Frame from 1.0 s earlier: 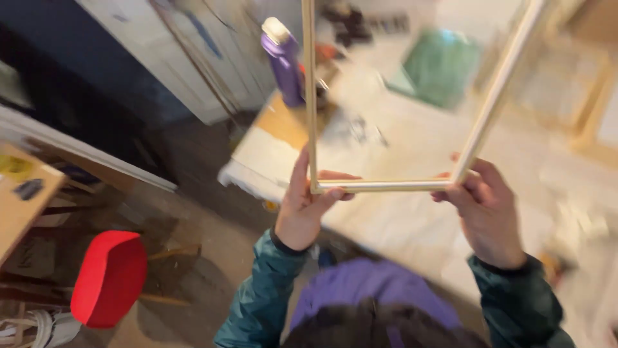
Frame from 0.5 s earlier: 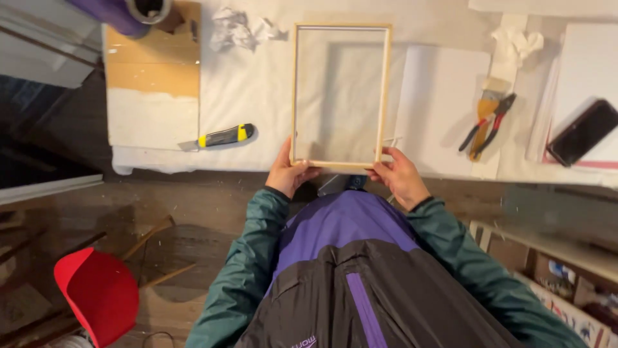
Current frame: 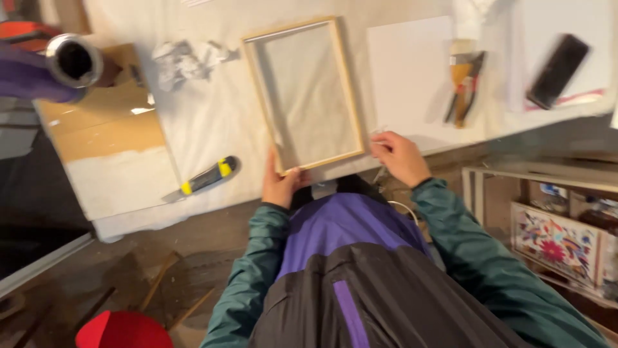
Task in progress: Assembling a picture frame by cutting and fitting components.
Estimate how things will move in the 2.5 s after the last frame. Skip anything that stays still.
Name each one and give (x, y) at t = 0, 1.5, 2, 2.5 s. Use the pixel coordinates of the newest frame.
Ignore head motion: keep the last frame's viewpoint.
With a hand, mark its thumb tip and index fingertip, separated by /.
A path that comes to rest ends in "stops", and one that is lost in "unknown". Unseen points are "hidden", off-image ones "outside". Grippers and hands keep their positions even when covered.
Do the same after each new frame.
light wooden picture frame: (304, 95) (296, 81) stops
crumpled white paper tissue: (182, 63) (306, 59) (270, 65) (290, 49)
right hand: (376, 148)/(374, 141) (303, 65)/(297, 50) (260, 54)/(253, 38) (267, 48)/(258, 36)

